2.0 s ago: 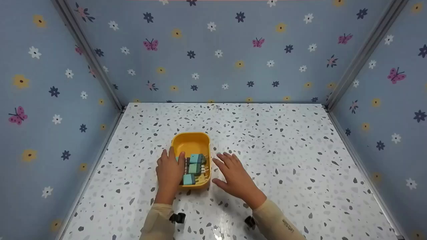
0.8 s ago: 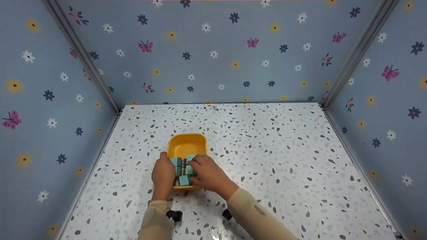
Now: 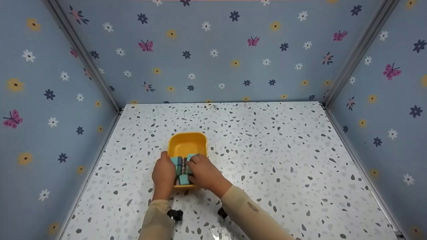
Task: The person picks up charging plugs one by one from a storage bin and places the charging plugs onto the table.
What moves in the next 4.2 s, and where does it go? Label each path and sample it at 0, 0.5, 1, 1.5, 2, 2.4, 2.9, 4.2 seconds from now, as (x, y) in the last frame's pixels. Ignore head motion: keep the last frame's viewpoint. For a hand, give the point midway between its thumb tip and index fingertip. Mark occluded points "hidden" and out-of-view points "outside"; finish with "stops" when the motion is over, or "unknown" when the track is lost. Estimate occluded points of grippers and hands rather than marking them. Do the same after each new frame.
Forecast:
light green charging plug: (189, 169) (190, 169) (190, 169) (191, 168) (191, 169) (191, 168) (193, 166) (207, 150)
right hand: (184, 166) (185, 165) (188, 164) (189, 164) (189, 165) (189, 164) (191, 163) (204, 147)

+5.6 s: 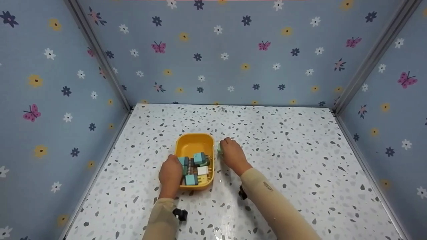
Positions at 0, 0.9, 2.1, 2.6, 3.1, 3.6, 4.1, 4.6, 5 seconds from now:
right hand: (217, 145) (216, 145) (217, 140) (216, 140) (208, 143) (200, 148) (196, 151) stops

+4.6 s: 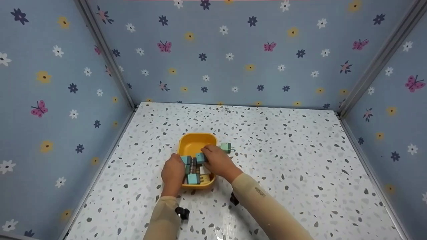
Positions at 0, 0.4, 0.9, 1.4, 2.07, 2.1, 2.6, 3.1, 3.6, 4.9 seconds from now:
light blue charging plug: (201, 158) (201, 158) (201, 159) (201, 159) (203, 156) (203, 156) (206, 154) (212, 153) (220, 153) (224, 158)
right hand: (198, 152) (197, 152) (197, 152) (198, 151) (200, 150) (200, 150) (203, 149) (210, 148) (216, 148) (220, 153)

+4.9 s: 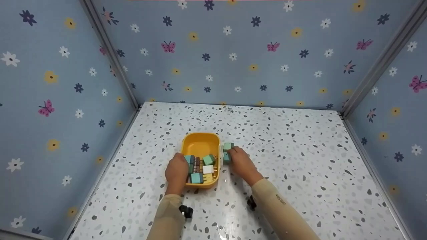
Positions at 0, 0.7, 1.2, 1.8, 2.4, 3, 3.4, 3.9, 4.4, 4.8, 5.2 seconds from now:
right hand: (223, 153) (224, 152) (222, 152) (223, 152) (225, 152) (217, 155) (209, 161) (202, 166) (198, 170) (194, 173) (193, 175)

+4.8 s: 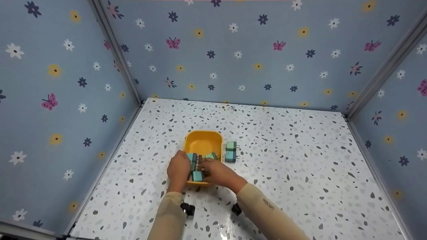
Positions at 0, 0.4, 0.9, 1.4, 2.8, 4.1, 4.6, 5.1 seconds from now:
light blue charging plug: (198, 176) (198, 176) (198, 175) (202, 174) (213, 170) (227, 164) stops
right hand: (196, 171) (195, 173) (195, 171) (200, 169) (210, 167) (224, 161) stops

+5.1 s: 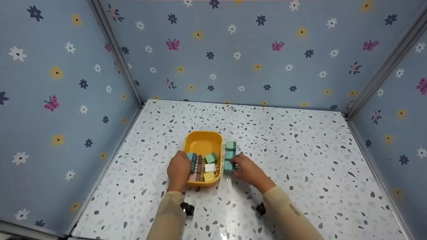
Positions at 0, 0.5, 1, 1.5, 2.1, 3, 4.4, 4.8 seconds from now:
right hand: (226, 163) (225, 164) (225, 164) (225, 164) (224, 163) (218, 160) (202, 171) (202, 171)

